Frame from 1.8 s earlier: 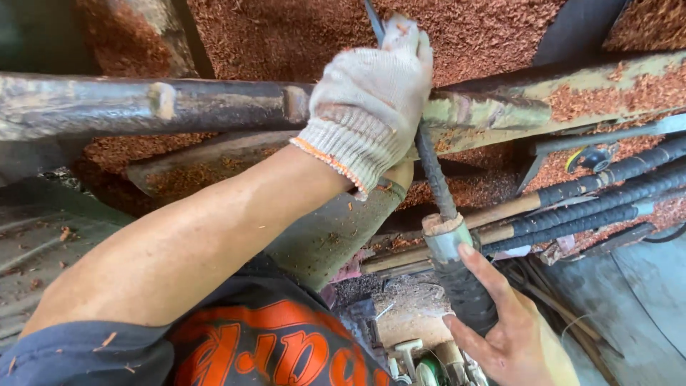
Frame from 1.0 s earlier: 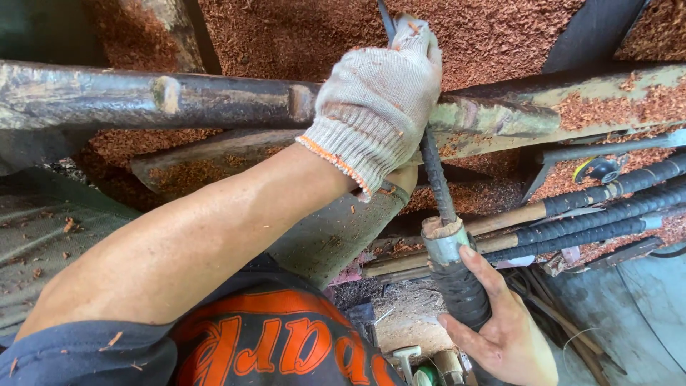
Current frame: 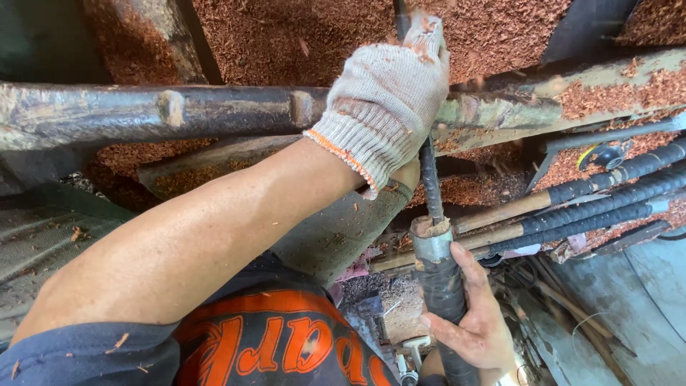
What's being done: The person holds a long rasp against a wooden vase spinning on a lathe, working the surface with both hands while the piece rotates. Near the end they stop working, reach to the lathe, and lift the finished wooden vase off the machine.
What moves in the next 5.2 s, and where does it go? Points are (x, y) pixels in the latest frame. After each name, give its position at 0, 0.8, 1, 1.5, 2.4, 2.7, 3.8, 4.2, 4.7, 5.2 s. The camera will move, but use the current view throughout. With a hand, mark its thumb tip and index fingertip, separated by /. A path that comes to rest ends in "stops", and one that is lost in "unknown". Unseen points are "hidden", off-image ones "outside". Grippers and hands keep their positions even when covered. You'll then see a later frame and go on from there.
long turning chisel with black wrapped handle: (432, 234) (422, 239) (425, 234) (442, 228) (430, 231) (425, 239) (394, 262) (392, 243) (394, 240) (404, 237)
left hand: (440, 46)/(426, 35) (445, 48)/(428, 79) (429, 83)/(416, 71) (408, 99)/(405, 60) (421, 97)/(419, 77) (423, 112)/(425, 95) (431, 145)/(473, 114) (428, 137)/(453, 96) (420, 143)/(448, 94) (421, 136)/(434, 106)
right hand: (426, 321)/(454, 249) (406, 325)/(442, 255) (413, 318)/(445, 250) (442, 311)/(466, 240) (423, 316)/(452, 246) (411, 325)/(443, 254) (350, 344)/(398, 276) (343, 323)/(398, 261) (345, 316)/(397, 258) (366, 314)/(408, 254)

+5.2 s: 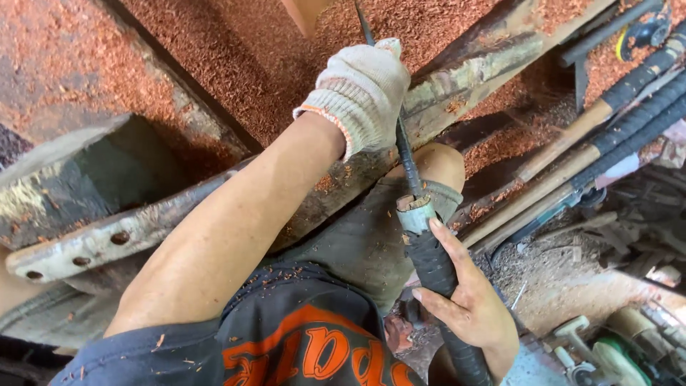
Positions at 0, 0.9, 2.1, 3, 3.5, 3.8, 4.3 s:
long turning chisel with black wrapped handle: (416, 213) (432, 208) (405, 225) (442, 203) (459, 190) (456, 190) (445, 204)
left hand: (384, 122)/(382, 93) (385, 123)/(383, 92) (380, 135)/(386, 104) (390, 109)/(394, 82) (398, 116)/(394, 83) (397, 115)/(392, 83) (400, 115)/(402, 87)
right hand: (417, 296)/(434, 227) (443, 290)/(455, 214) (395, 306)/(425, 235) (451, 281)/(462, 211) (481, 261)/(483, 193) (474, 265)/(478, 195) (450, 287)/(467, 213)

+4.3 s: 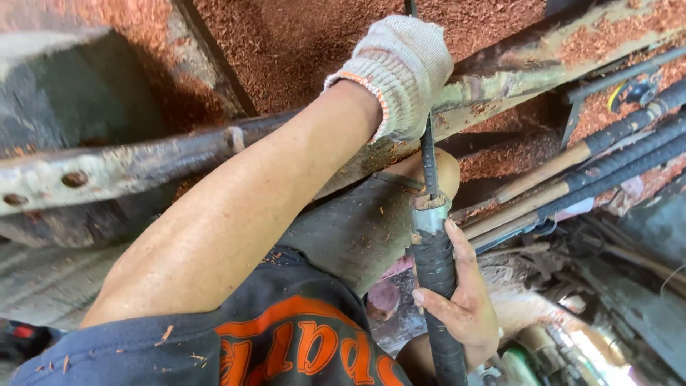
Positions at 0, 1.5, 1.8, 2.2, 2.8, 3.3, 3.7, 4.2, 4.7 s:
long turning chisel with black wrapped handle: (431, 212) (429, 211) (440, 207) (454, 197) (468, 192) (453, 203) (442, 211) (427, 215) (434, 226)
long tool rest bar with pegs and holes: (268, 131) (268, 131) (268, 131) (268, 131) (268, 131) (268, 131) (268, 131) (291, 129) (313, 128)
left hand: (407, 110)/(416, 80) (413, 107)/(418, 75) (418, 104)/(421, 67) (421, 93)/(418, 52) (422, 99)/(419, 73) (417, 100)/(422, 65) (420, 116)/(429, 81) (426, 118)/(431, 95) (432, 119)/(485, 68)
right hand: (418, 295)/(447, 224) (416, 289)/(443, 225) (431, 283)/(457, 221) (454, 272)/(472, 207) (474, 266)/(489, 201) (449, 281)/(470, 211) (427, 291)/(458, 223) (401, 292)/(441, 229) (410, 302)/(444, 235)

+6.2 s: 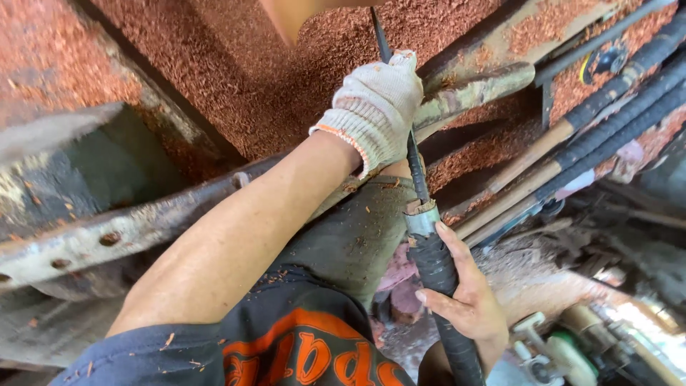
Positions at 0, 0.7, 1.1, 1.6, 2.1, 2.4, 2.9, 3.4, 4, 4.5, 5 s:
long turning chisel with black wrapped handle: (421, 218) (428, 206) (418, 212) (407, 217) (415, 211) (424, 204) (436, 194) (430, 202) (421, 214) (409, 216) (427, 202)
long tool rest bar with pegs and holes: (264, 172) (264, 172) (264, 172) (264, 172) (264, 172) (264, 172) (264, 172) (264, 172) (264, 172) (285, 154) (294, 148)
left hand: (404, 106)/(400, 78) (389, 121)/(385, 94) (397, 99)/(394, 66) (396, 124)/(398, 92) (396, 121)/(395, 77) (387, 117)/(389, 91) (390, 117)/(388, 91) (394, 120)/(397, 91) (405, 136)/(404, 105) (395, 100)/(433, 52) (417, 99)/(413, 71)
right hand: (420, 297)/(437, 230) (435, 285)/(448, 214) (420, 294)/(434, 232) (396, 296)/(418, 238) (410, 291)/(430, 231) (433, 284)/(444, 220) (453, 268)/(457, 205) (439, 282)/(450, 217) (409, 290)/(431, 232) (401, 290)/(420, 232) (418, 278)/(434, 219)

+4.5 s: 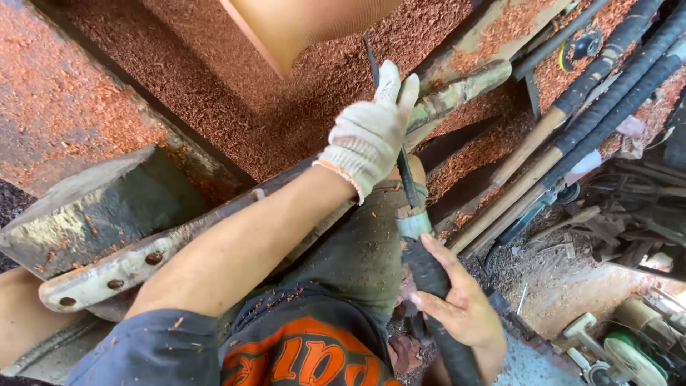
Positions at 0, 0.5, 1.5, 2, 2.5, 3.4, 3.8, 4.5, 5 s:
long turning chisel with black wrapped handle: (414, 224) (429, 208) (453, 180) (449, 189) (441, 199) (457, 228) (543, 267) (442, 221) (423, 204)
long tool rest bar with pegs and holes: (284, 182) (290, 176) (292, 158) stops
left hand: (384, 117)/(411, 68) (403, 114)/(396, 89) (394, 134)/(387, 104) (394, 126)/(389, 91) (406, 118)/(401, 83) (364, 25)/outside outside (408, 112)/(461, 87) (397, 121)/(411, 88)
right hand: (418, 299)/(428, 239) (433, 285)/(439, 224) (490, 251)/(479, 192) (477, 265)/(472, 204) (452, 275)/(456, 219) (446, 295)/(476, 231) (535, 309)/(531, 262) (458, 256)/(454, 208) (428, 296)/(440, 220)

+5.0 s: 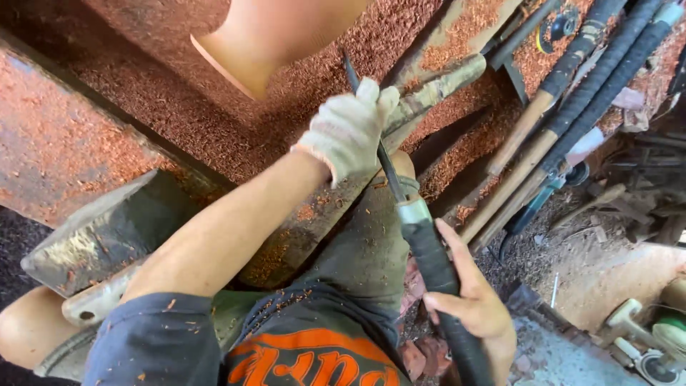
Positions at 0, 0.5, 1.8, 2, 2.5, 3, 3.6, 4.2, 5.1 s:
long turning chisel with black wrapped handle: (413, 212) (411, 210) (439, 184) (443, 180) (448, 172) (431, 201) (419, 208) (432, 196) (453, 182)
left hand: (376, 136)/(384, 104) (371, 146)/(379, 108) (374, 141)/(364, 123) (374, 139)/(365, 123) (374, 131)/(367, 119) (375, 146)/(369, 130) (370, 149)/(364, 131) (380, 158)/(367, 129) (383, 144)/(377, 129)
right hand: (429, 304)/(436, 226) (419, 295)/(429, 231) (479, 268)/(468, 199) (486, 260)/(472, 190) (498, 246)/(480, 178) (455, 288)/(453, 221) (432, 293)/(441, 230) (457, 278)/(453, 214) (488, 254)/(479, 193)

